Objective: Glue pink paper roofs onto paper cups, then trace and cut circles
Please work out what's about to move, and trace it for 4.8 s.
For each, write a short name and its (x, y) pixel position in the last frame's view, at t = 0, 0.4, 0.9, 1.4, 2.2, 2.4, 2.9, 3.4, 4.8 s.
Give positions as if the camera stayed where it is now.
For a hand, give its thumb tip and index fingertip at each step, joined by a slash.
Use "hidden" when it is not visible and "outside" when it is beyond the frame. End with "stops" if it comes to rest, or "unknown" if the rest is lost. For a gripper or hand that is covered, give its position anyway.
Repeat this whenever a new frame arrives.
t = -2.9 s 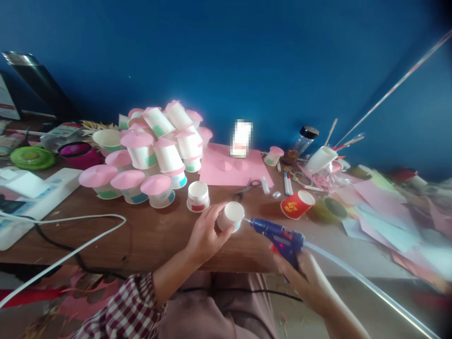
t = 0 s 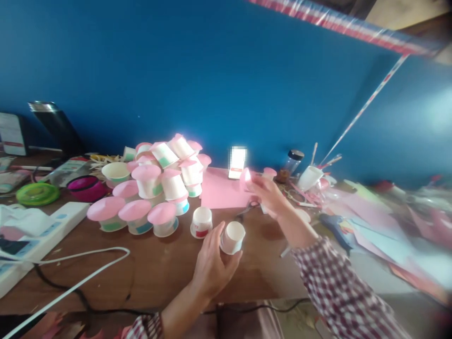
white paper cup with blue print: (232, 238) (232, 238) (232, 238) (232, 238) (232, 238) (232, 238) (239, 233) (243, 242) (243, 242)
pink paper cone roof: (245, 179) (249, 250) (255, 264) (252, 271) (238, 227) (243, 222) (259, 214) (250, 220) (241, 226)
left hand: (234, 250)/(223, 223) (241, 269)/(241, 259) (249, 275)/(246, 280) (244, 270)/(241, 262) (239, 226)/(230, 224) (236, 229)/(225, 221) (243, 238)/(234, 223) (240, 222)/(236, 233) (237, 224)/(231, 233)
right hand: (247, 182)/(243, 182) (256, 261)/(251, 240) (270, 262)/(261, 247) (264, 257)/(262, 256) (251, 223)/(251, 224) (259, 218)/(258, 219) (270, 217)/(270, 218) (267, 220)/(266, 221) (257, 223)/(254, 226)

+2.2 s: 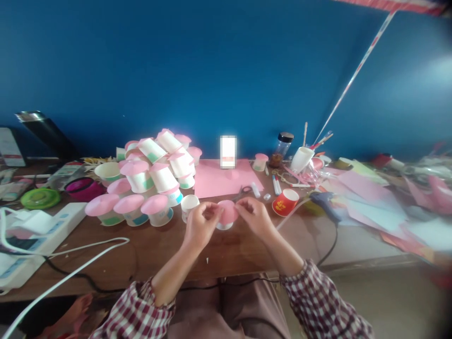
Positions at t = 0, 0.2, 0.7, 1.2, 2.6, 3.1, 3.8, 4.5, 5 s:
white paper cup with blue print: (225, 223) (225, 223) (229, 217) (229, 223) (229, 223) (229, 223) (229, 223) (228, 224) (215, 225)
pink paper cone roof: (227, 211) (230, 206) (245, 197) (238, 203) (231, 210) (230, 210) (230, 210) (230, 210) (223, 211)
left hand: (224, 209)/(218, 208) (221, 212)/(212, 206) (231, 220)/(223, 207) (225, 205)/(224, 215) (224, 208)/(220, 217) (225, 208)/(221, 217) (224, 207)/(221, 217) (224, 207)/(219, 220) (209, 235)/(201, 226)
right hand: (236, 205)/(237, 206) (242, 199)/(243, 201) (254, 197)/(255, 198) (250, 200)/(251, 202) (243, 204)/(242, 208) (238, 206)/(239, 208) (236, 209)/(238, 209) (230, 226)/(234, 213) (222, 228)/(226, 213)

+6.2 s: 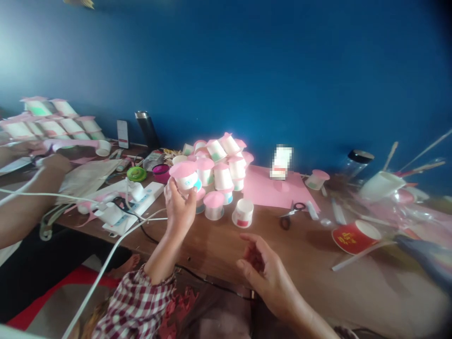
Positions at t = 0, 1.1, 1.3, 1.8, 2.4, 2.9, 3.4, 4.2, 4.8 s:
white paper cup with blue print: hidden (196, 187) (196, 188) (199, 187) (190, 187) (186, 186) (186, 186) (195, 189) (195, 189)
pink paper cone roof: hidden (193, 176) (193, 175) (197, 174) (187, 173) (182, 175) (183, 175) (193, 177) (193, 177)
right hand: (240, 260)/(239, 239) (249, 261)/(247, 241) (252, 262)/(250, 242) (290, 226)/(285, 219) (211, 190)/(207, 167) (190, 193)/(182, 174) (192, 195)/(182, 177) (225, 209)/(215, 181) (305, 204)/(269, 184)

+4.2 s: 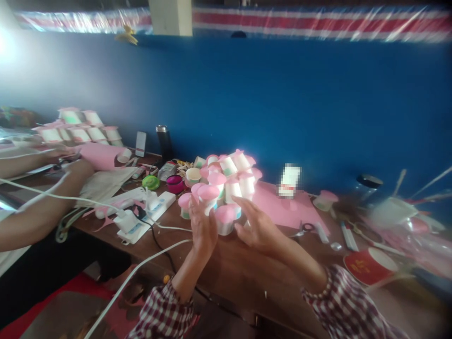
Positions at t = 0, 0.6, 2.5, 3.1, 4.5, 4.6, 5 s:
pink paper cone roof: (291, 206) (291, 206) (291, 206) hidden (278, 245) (281, 245) (282, 248)
white paper cup with red print: (253, 233) (253, 233) (253, 233) (253, 233) (257, 230) (259, 232) (278, 236)
left hand: (213, 208)/(193, 194) (259, 252)/(245, 224) (248, 338)/(249, 307) (254, 247)/(244, 224) (262, 239)/(251, 221) (262, 240)/(252, 221) (270, 255)/(252, 224)
right hand: (239, 226)/(232, 198) (321, 228)/(284, 205) (284, 257)/(276, 239) (289, 202)/(292, 200) (283, 252)/(280, 241) (283, 250)/(281, 235) (287, 235)/(286, 223)

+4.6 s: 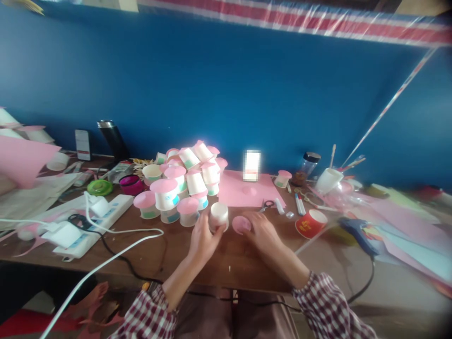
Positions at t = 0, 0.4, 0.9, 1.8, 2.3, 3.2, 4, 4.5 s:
blue hot glue gun: (356, 230) (356, 230) (356, 230) (356, 230) (356, 230) (358, 228) (389, 243) (300, 252)
white paper cup with red print: (220, 217) (234, 216) (233, 217) (244, 237) (252, 244) (248, 247) stops
white paper cup with green print: hidden hidden (221, 230) (214, 219) stops
left hand: (222, 223)/(213, 208) (229, 235)/(213, 210) (229, 234)/(217, 214) (214, 232)/(202, 212) (250, 263)/(240, 232) (248, 256)/(240, 235) (248, 257)/(242, 236) (247, 259)/(245, 236)
right hand: (241, 227)/(240, 215) (240, 213)/(241, 203) (243, 211)/(241, 206) (254, 234)/(252, 223) (258, 246)/(260, 230) (356, 236)/(372, 229) (378, 250)/(370, 252) (296, 267)/(291, 270)

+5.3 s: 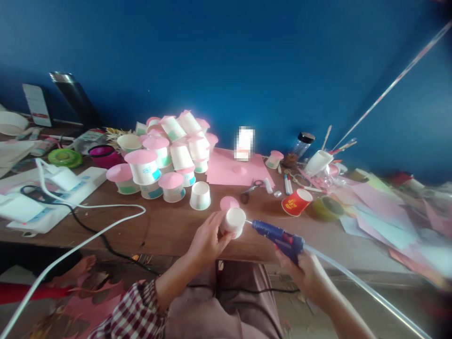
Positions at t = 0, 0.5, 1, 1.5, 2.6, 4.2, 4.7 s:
blue hot glue gun: (281, 238) (281, 239) (279, 241) (281, 240) (282, 241) (335, 206) (343, 206)
right hand: (278, 253)/(277, 259) (280, 255)/(282, 265) (278, 254)/(280, 261) (280, 254)/(283, 264) (280, 254)/(289, 270) (338, 217)/(345, 204) (269, 195)/(264, 189)

